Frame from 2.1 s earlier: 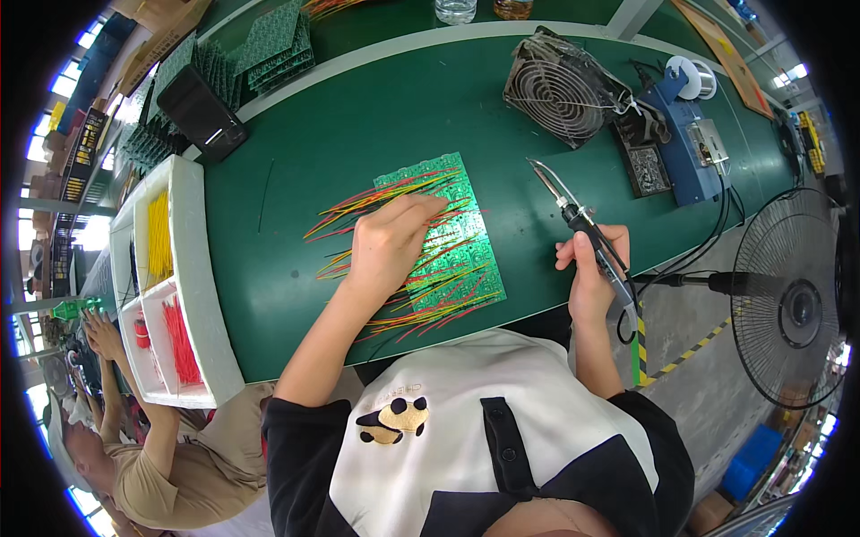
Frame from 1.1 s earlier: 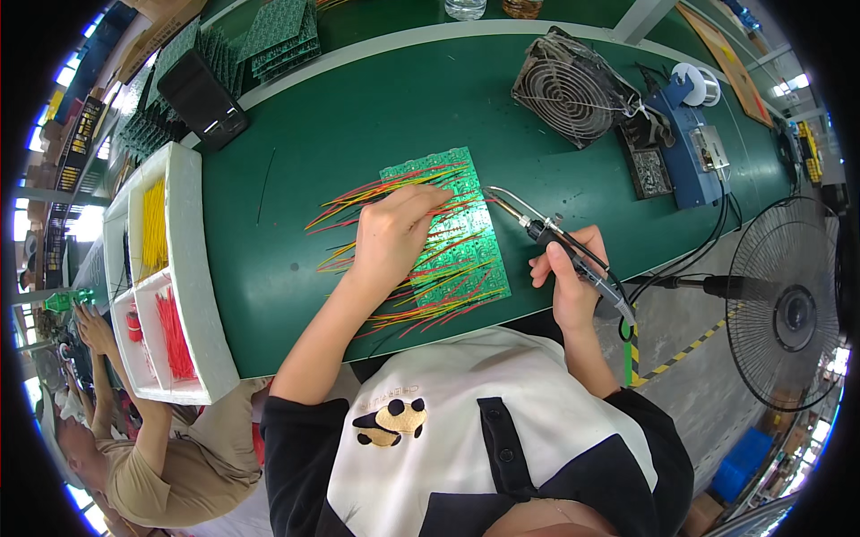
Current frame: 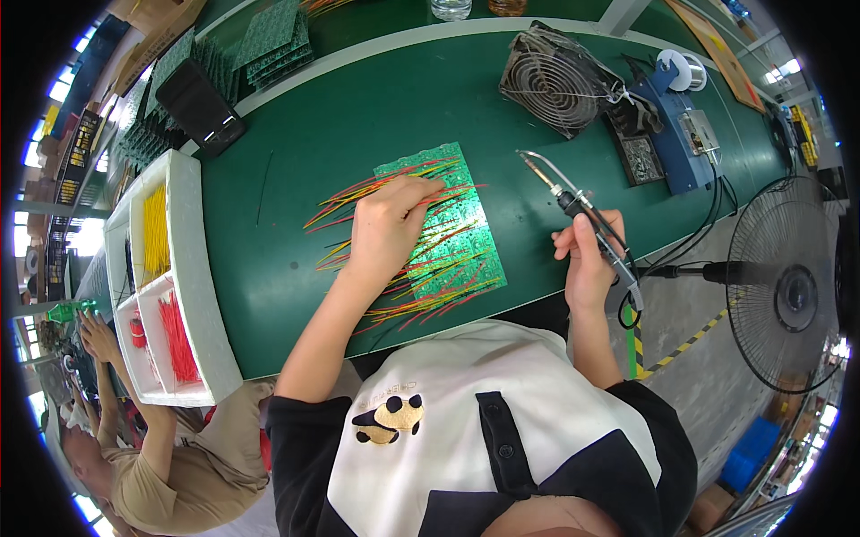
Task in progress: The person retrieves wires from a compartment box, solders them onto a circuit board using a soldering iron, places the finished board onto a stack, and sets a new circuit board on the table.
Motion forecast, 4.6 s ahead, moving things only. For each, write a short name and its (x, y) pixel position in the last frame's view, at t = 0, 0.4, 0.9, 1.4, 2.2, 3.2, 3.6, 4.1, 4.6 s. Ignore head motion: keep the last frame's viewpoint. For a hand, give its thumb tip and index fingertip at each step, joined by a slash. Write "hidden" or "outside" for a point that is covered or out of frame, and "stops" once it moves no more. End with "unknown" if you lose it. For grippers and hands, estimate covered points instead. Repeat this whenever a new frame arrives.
soldering iron: (579, 212) (608, 205) (598, 202) (590, 204) (573, 212) (541, 219) (578, 204) (603, 200) (604, 203)
green circuit board with colored wires: (441, 223) (443, 223) (435, 195) (433, 188) stops
left hand: (427, 196)/(436, 185) (401, 191)/(413, 174) (447, 225)/(446, 217) (420, 190)/(422, 186) (424, 195)/(427, 187) stops
right hand: (580, 216)/(585, 221) (607, 208)/(609, 214) (591, 201)/(597, 203) (586, 208)/(591, 208) (567, 220)/(577, 219) (532, 224)/(543, 219) (577, 209)/(581, 211) (602, 204)/(603, 207) (603, 206)/(605, 210)

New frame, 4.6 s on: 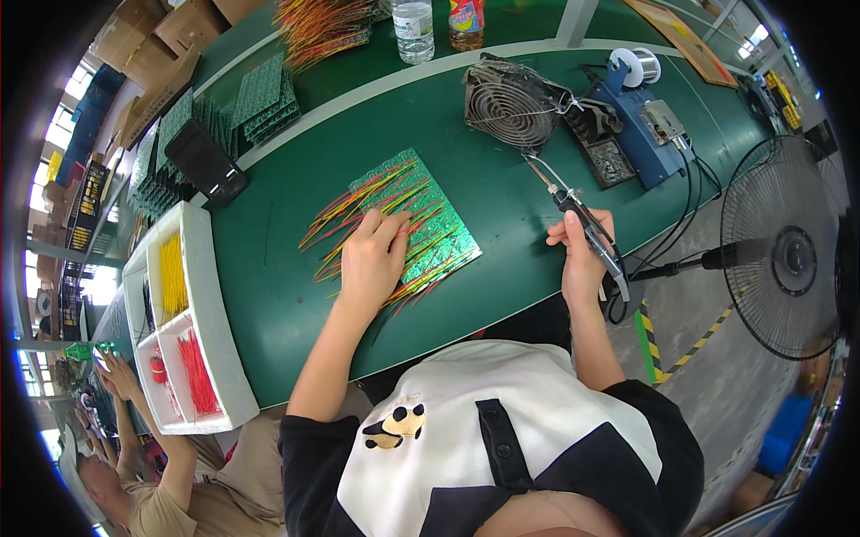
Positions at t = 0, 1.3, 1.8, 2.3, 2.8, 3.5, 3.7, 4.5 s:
soldering iron: (575, 209) (547, 239) (544, 248) (533, 256) (545, 247) (580, 216) stops
green circuit board with colored wires: (415, 219) (416, 217) (416, 216) (416, 217) (416, 218) (415, 218) (415, 217) (406, 193)
left hand: (404, 229)/(407, 218) (429, 236)/(422, 237) (430, 239)/(425, 240) (430, 240)/(427, 242) (430, 240)/(427, 242) (426, 242)/(425, 238) (420, 238)/(421, 235) (417, 254)/(412, 253)
right hand: (573, 212)/(577, 216) (544, 242)/(553, 242) (539, 253)/(549, 252) (525, 261)/(538, 260) (540, 253)/(550, 252) (580, 220)/(584, 226) (579, 220)/(582, 226) (571, 225)/(579, 225)

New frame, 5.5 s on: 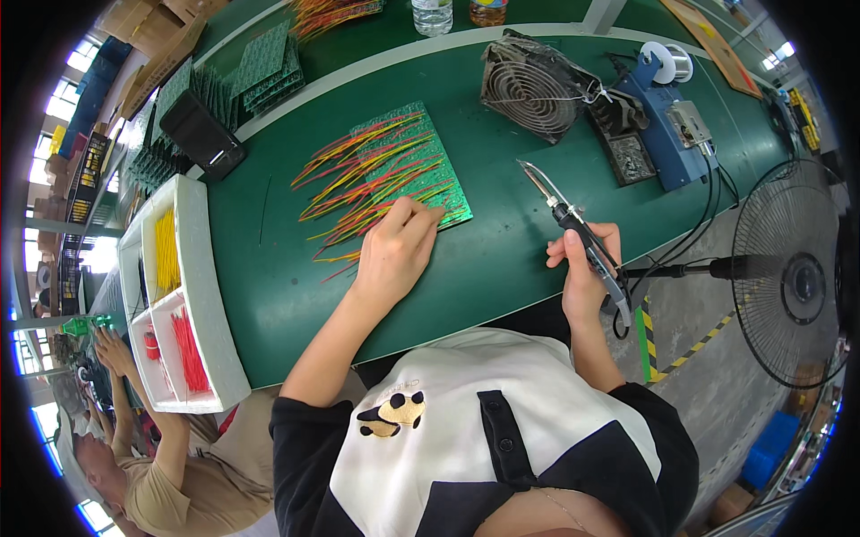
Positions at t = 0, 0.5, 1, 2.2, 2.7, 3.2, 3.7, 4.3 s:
soldering iron: (574, 226) (555, 239) (539, 249) (604, 217) (605, 225) (596, 237) (599, 231) (595, 228)
green circuit board with colored wires: (411, 170) (410, 171) hidden (404, 169) (331, 37) outside outside outside
bare green circuit board: (263, 56) (263, 56) (263, 56) (263, 56) hidden hidden hidden (253, 18)
right hand: (569, 233)/(579, 230) (553, 244)/(563, 242) (533, 253)/(547, 254) (604, 219)/(608, 222) (602, 224)/(607, 226) (591, 237)/(604, 237) stops

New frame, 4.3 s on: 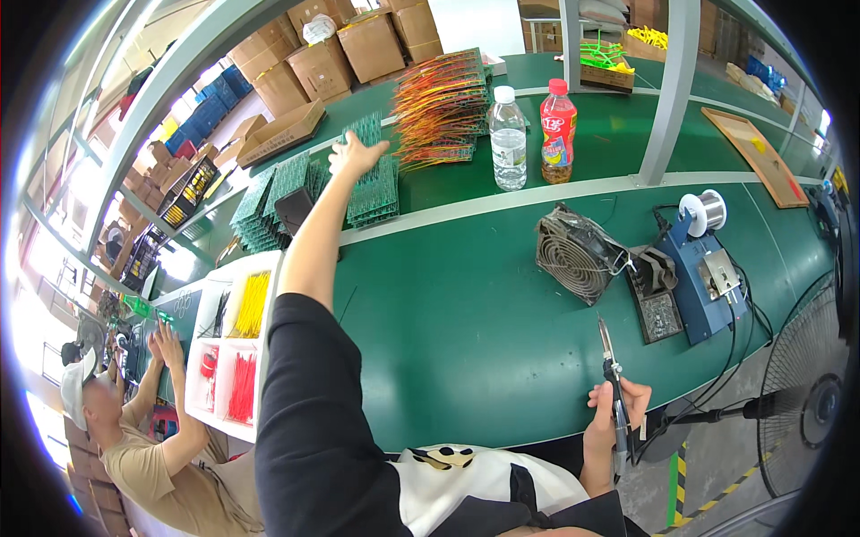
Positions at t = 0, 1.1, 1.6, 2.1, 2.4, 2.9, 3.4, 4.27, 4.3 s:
bare green circuit board: (365, 138) (427, 323) stops
black smartphone: (296, 212) (302, 213) (294, 216) (299, 235) stops
left hand: (388, 149)/(345, 136) (330, 215)/(284, 207) (322, 212)/(263, 212) unknown

